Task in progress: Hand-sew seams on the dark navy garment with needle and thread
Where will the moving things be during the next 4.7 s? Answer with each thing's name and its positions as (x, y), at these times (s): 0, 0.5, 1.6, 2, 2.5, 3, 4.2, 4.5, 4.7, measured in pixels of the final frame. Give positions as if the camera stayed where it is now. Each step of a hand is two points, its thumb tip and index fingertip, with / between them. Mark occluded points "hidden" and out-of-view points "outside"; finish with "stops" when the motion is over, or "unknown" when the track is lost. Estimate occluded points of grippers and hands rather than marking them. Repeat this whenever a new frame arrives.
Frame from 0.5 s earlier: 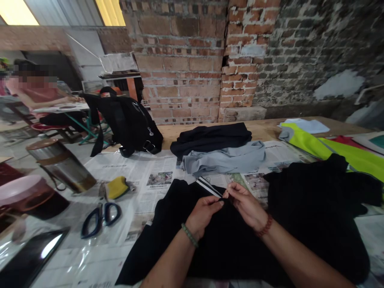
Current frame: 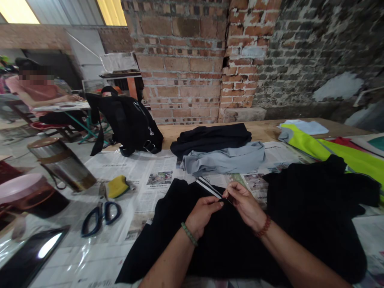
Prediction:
sewing needle with thread: (226, 194) (234, 191) (242, 139) (256, 118) (224, 171) (217, 194) (215, 208) stops
left hand: (227, 203)/(224, 208) (229, 204)/(226, 209) (218, 219)/(221, 214) (217, 219)/(221, 211) (213, 214)/(215, 212) (216, 215)/(214, 216) (212, 208)/(212, 210) (212, 207)/(213, 206) (213, 207)/(214, 207)
right hand: (229, 188)/(230, 191) (236, 184)/(236, 184) (241, 143)/(243, 143) (255, 116)/(258, 116) (228, 171)/(225, 170) (223, 195)/(216, 196) (221, 210)/(221, 213) (219, 207)/(217, 212) (218, 206)/(216, 212)

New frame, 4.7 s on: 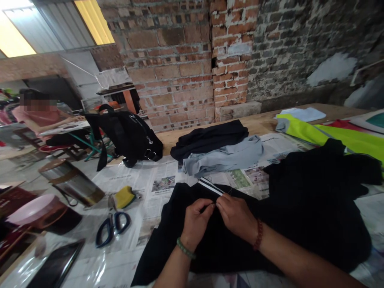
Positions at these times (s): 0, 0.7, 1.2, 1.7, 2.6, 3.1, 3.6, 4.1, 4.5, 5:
sewing needle with thread: (215, 204) (216, 202) (217, 202) (216, 202) (218, 201) (219, 201) (219, 199) (220, 198) (229, 184) (229, 176)
left hand: (214, 206)/(216, 205) (214, 203)/(215, 203) (213, 203)/(214, 201) (212, 203)/(214, 201) (212, 204)/(217, 200) (216, 207)/(219, 203) (219, 205)/(221, 203) (221, 206)/(221, 209) (223, 209)/(223, 212) (220, 212)/(219, 208)
right hand: (219, 204)/(219, 210) (223, 203)/(220, 209) (223, 205)/(221, 208) (221, 205)/(220, 211) (224, 210)/(215, 192) (222, 207)/(221, 201) (220, 198)/(221, 199) (221, 200)/(223, 199) (225, 187)/(228, 190) (231, 174)/(230, 175)

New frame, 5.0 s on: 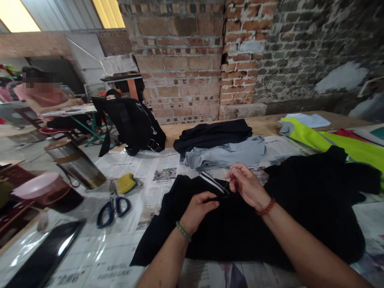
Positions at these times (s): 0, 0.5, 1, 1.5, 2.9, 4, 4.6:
sewing needle with thread: (232, 170) (226, 150) (232, 124) (247, 109) (214, 191) (211, 198) (214, 196)
left hand: (221, 204)/(219, 200) (221, 208)/(221, 208) (218, 206)/(218, 204) (214, 203)/(214, 202) (215, 202)/(216, 202) (212, 198)/(211, 197) (216, 202)/(212, 202)
right hand: (234, 169)/(233, 170) (227, 153)/(227, 151) (232, 128)/(231, 127) (247, 112)/(246, 111) (216, 188)/(209, 189) (214, 204)/(209, 202) (218, 198)/(214, 200)

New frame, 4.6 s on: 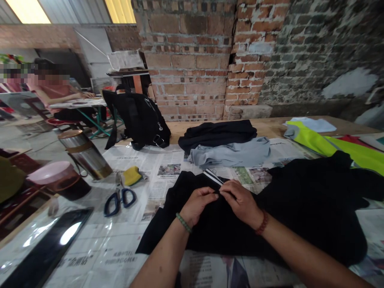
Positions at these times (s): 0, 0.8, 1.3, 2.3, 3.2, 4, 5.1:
sewing needle with thread: (219, 191) (220, 191) (219, 174) (249, 122) (257, 120) (235, 179) (239, 180)
left hand: (220, 197)/(217, 197) (219, 197)/(217, 198) (221, 197)/(219, 198) (220, 198)/(217, 198) (220, 199)/(217, 199) (225, 209)/(228, 203) (204, 192)/(207, 184)
right hand: (223, 193)/(219, 195) (226, 193)/(220, 195) (221, 176)/(219, 173) (250, 120)/(249, 120) (257, 120)/(257, 120) (239, 181)/(234, 181) (243, 183)/(237, 181)

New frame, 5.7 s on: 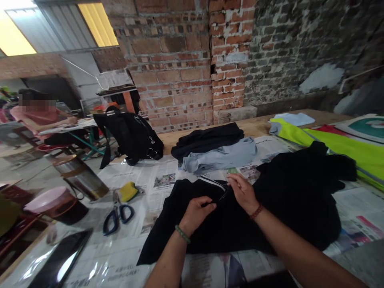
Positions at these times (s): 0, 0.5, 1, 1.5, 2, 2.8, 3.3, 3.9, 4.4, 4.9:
dark navy garment with white-striped collar: (213, 218) (212, 218) (213, 218) (212, 218) (213, 219) (212, 218) (212, 219) (215, 219) (216, 223) (218, 225)
sewing needle with thread: (228, 178) (240, 189) (262, 211) (217, 209) (217, 208) (218, 206) (213, 196) (220, 197) stops
left hand: (217, 205)/(216, 208) (215, 206)/(213, 207) (215, 207)/(213, 208) (214, 206)/(213, 205) (214, 207)/(214, 205) (215, 208)/(221, 208) (211, 202)/(215, 201) (216, 204)/(221, 202) (220, 212)/(219, 211) (220, 214)/(218, 214)

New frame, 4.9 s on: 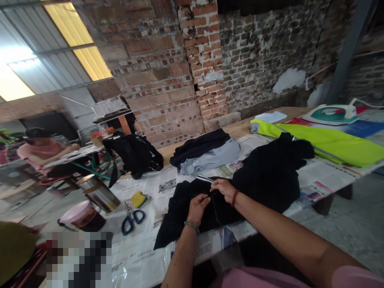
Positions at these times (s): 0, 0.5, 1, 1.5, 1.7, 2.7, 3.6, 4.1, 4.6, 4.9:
sewing needle with thread: (211, 188) (213, 178) (207, 154) (216, 133) (220, 127) (211, 144) (203, 190) stops
left hand: (212, 199)/(211, 200) (211, 199)/(211, 200) (204, 198)/(203, 196) (203, 198)/(202, 196) (204, 198)/(202, 196) (202, 199)/(201, 198) (202, 199)/(203, 198) (204, 199)/(204, 197) (203, 198)/(204, 196) (201, 197)/(202, 196)
right hand: (211, 186)/(213, 186) (212, 177)/(213, 177) (207, 158)/(207, 157) (217, 134)/(216, 133) (221, 127)/(221, 126) (214, 147)/(211, 148) (207, 189)/(203, 194) (202, 189)/(201, 188) (200, 188)/(204, 191) (201, 187)/(201, 192)

